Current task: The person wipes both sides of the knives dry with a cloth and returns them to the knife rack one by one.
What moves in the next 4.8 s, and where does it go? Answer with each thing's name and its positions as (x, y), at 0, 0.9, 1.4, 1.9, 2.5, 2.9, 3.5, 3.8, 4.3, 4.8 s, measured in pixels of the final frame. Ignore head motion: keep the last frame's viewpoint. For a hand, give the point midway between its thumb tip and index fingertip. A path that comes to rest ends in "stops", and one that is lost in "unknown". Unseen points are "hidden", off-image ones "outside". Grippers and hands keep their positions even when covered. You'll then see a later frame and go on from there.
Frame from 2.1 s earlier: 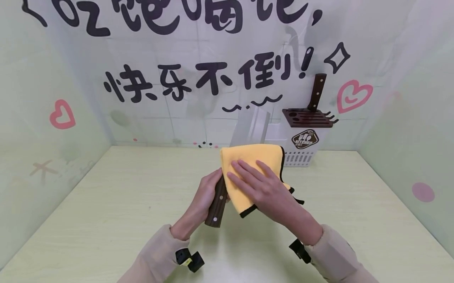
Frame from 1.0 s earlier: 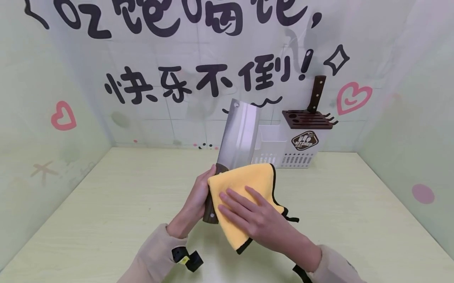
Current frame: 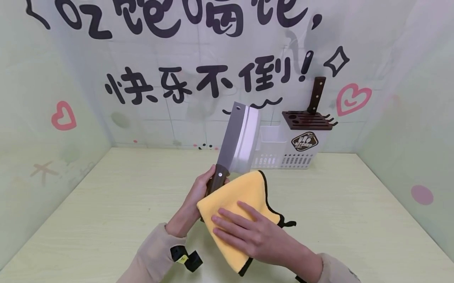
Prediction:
steel cleaver with wooden handle: (231, 154) (238, 157) (244, 153) (245, 162) (244, 159) (246, 160) (239, 163) (240, 165) (239, 163) (235, 159)
yellow cloth with black trim: (238, 215) (242, 209) (259, 191) (265, 185) (259, 192) (261, 189) (260, 188) (263, 186) (259, 187) (257, 190)
left hand: (214, 169) (221, 175) (226, 181) (231, 191) (232, 196) (233, 195) (235, 198) (235, 193) (230, 184) (228, 181)
right hand: (218, 231) (226, 217) (239, 196) (248, 188) (240, 196) (242, 193) (244, 192) (248, 189) (241, 191) (234, 196)

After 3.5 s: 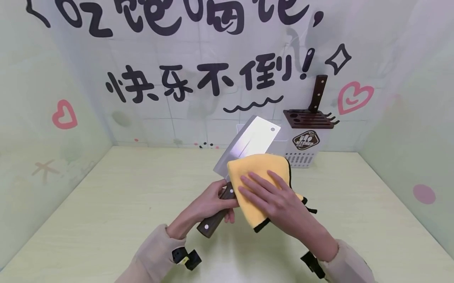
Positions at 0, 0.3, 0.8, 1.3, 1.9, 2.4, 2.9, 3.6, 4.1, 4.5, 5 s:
steel cleaver with wooden handle: (240, 161) (241, 163) (240, 161) (236, 158) (231, 155) (232, 152) (232, 150) (231, 150) (233, 152) (236, 153) (239, 154)
yellow cloth with black trim: (261, 186) (264, 185) (260, 185) (257, 188) (252, 200) (250, 208) (246, 219) (243, 222) (248, 212) (255, 198) (257, 190)
left hand: (236, 197) (236, 191) (231, 183) (229, 179) (224, 178) (225, 174) (227, 172) (227, 172) (227, 177) stops
right hand: (245, 190) (249, 187) (242, 189) (235, 194) (231, 208) (229, 218) (227, 230) (222, 234) (227, 220) (234, 204) (238, 195)

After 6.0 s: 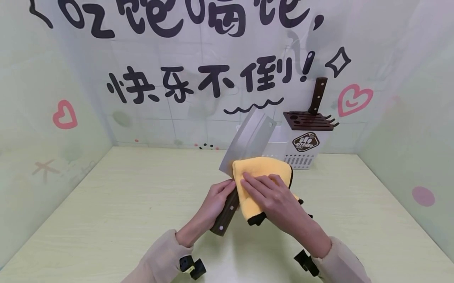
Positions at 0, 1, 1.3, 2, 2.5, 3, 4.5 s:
steel cleaver with wooden handle: (243, 158) (241, 159) (241, 158) (238, 155) stops
yellow cloth with black trim: (264, 186) (261, 194) (261, 195) (256, 206) (251, 220) (246, 226) (251, 214)
right hand: (242, 187) (237, 198) (236, 200) (234, 213) (230, 229) (226, 240) (231, 225)

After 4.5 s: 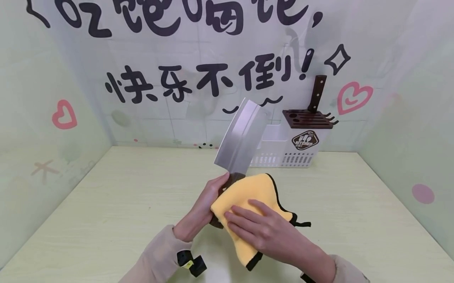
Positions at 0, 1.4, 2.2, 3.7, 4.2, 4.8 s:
steel cleaver with wooden handle: (236, 153) (246, 159) (248, 161) (244, 185) stops
yellow cloth with black trim: (250, 213) (264, 188) (268, 180) (286, 167) (278, 175) (260, 188)
left hand: (228, 178) (237, 196) (236, 199) (232, 214) (233, 213) (234, 212)
right hand: (230, 224) (245, 191) (248, 181) (266, 169) (255, 178) (238, 192)

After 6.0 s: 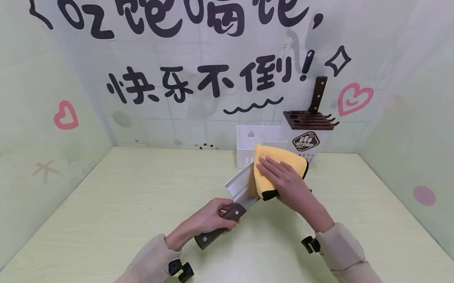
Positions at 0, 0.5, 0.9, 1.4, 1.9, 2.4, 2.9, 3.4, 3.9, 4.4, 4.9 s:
steel cleaver with wooden handle: (244, 189) (244, 190) (241, 190) (234, 183) (234, 175) (237, 173) (243, 172) (248, 182) (250, 187) (249, 187) (261, 169)
yellow cloth with black trim: (279, 169) (287, 168) (294, 172) (299, 188) (292, 201) stops
left hand: (232, 220) (231, 221) (226, 221) (222, 214) (225, 206) (228, 203) (235, 204) (243, 211) (241, 198) (247, 188) (259, 176)
right hand: (261, 176) (272, 173) (278, 177) (278, 190) (271, 204) (260, 209) (240, 192) (237, 186) (242, 187) (246, 184) (252, 177)

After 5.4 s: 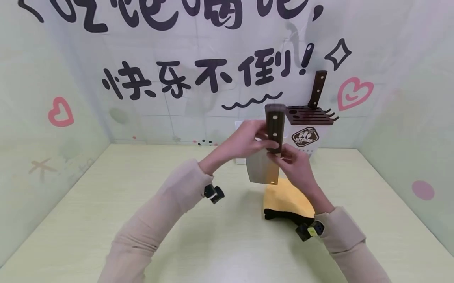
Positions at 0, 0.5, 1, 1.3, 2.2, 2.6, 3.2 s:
steel cleaver with wooden handle: (267, 153) (280, 113) (306, 77) (322, 73) (324, 90) (325, 101) hidden
left hand: (272, 140) (290, 92) (320, 53) (340, 46) (335, 69) (327, 89) unknown
right hand: (264, 153) (303, 127) (327, 123) stops

